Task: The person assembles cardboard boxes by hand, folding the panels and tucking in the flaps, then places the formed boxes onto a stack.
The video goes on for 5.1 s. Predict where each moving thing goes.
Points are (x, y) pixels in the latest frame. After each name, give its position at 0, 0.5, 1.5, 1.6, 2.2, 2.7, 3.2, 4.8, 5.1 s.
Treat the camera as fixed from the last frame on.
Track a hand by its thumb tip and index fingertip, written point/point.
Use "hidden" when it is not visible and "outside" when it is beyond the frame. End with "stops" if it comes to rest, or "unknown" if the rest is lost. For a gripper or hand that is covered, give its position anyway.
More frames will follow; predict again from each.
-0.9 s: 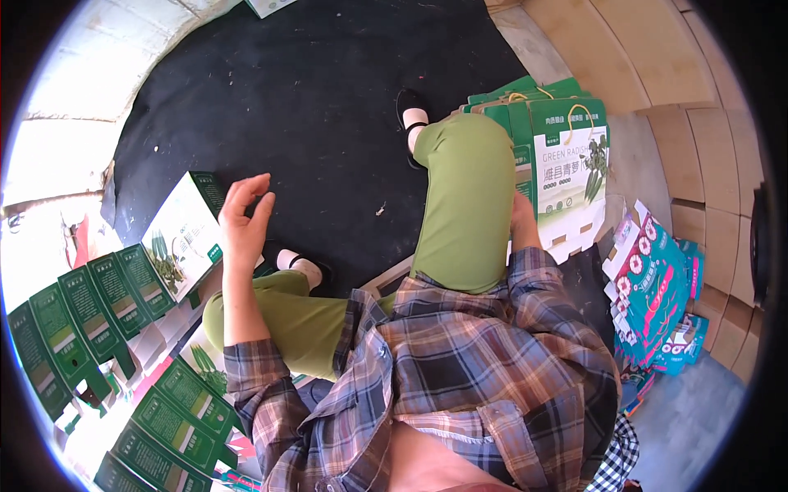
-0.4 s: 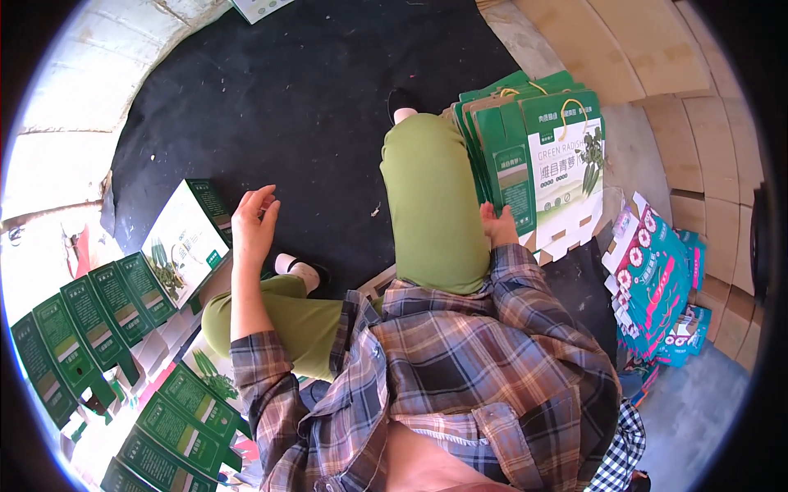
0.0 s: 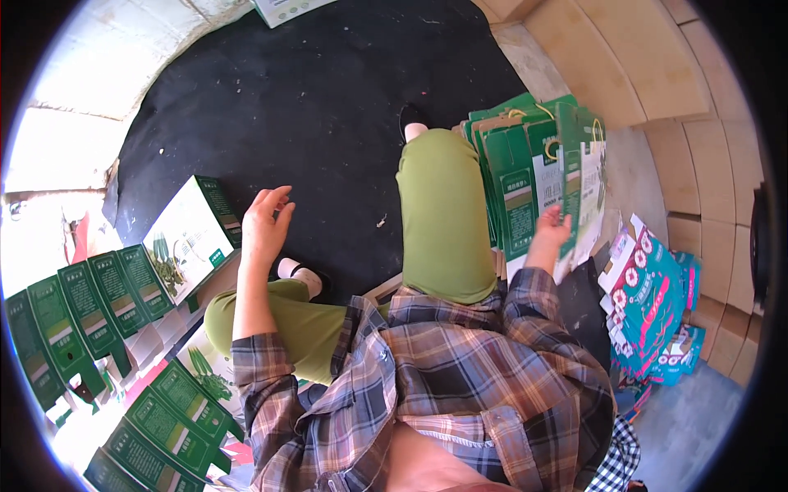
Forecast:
green and white radish cardboard box: (574, 191) (598, 97) (248, 157) (255, 155) (268, 140) (253, 145) (272, 168) (267, 166) (260, 171)
left hand: (291, 206)/(289, 189) (275, 200)/(271, 182) (149, 212)/(155, 206) (158, 209)/(163, 205) (177, 211)/(173, 200) (178, 208)/(168, 198) (224, 208)/(213, 204) (236, 200)/(231, 167) (204, 197)/(181, 193)
right hand: (570, 215)/(564, 207) (586, 140)/(588, 141) (377, 56)/(388, 36) (370, 53)/(404, 23) (397, 44)/(435, 17) (381, 62)/(364, 38) (367, 81)/(350, 59) (367, 104)/(325, 82) (364, 102)/(323, 77)

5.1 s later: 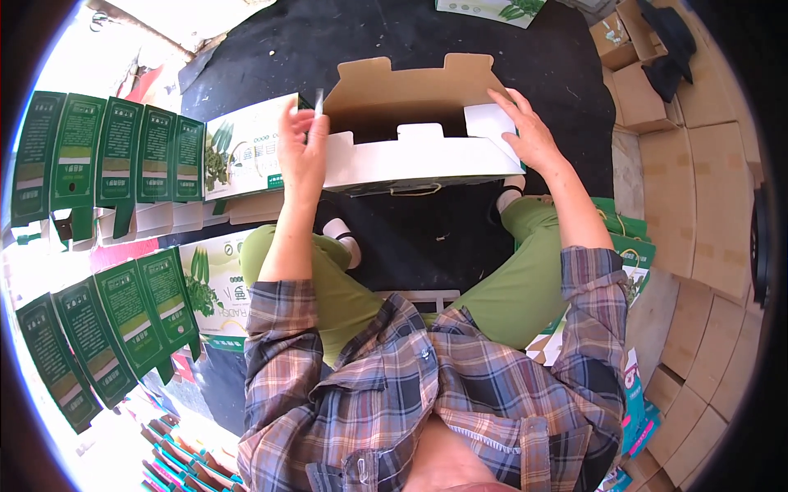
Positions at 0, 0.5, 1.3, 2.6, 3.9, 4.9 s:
left hand: (330, 121)/(307, 101) (339, 107)/(320, 102) (373, 147)/(355, 111) (317, 130)/(328, 138) (328, 144)/(329, 110) (374, 158)/(356, 123)
right hand: (510, 135)/(493, 92) (509, 138)/(511, 115) (476, 142)/(494, 103) (528, 132)/(518, 131) (490, 137)/(503, 109) (497, 129)/(502, 117)

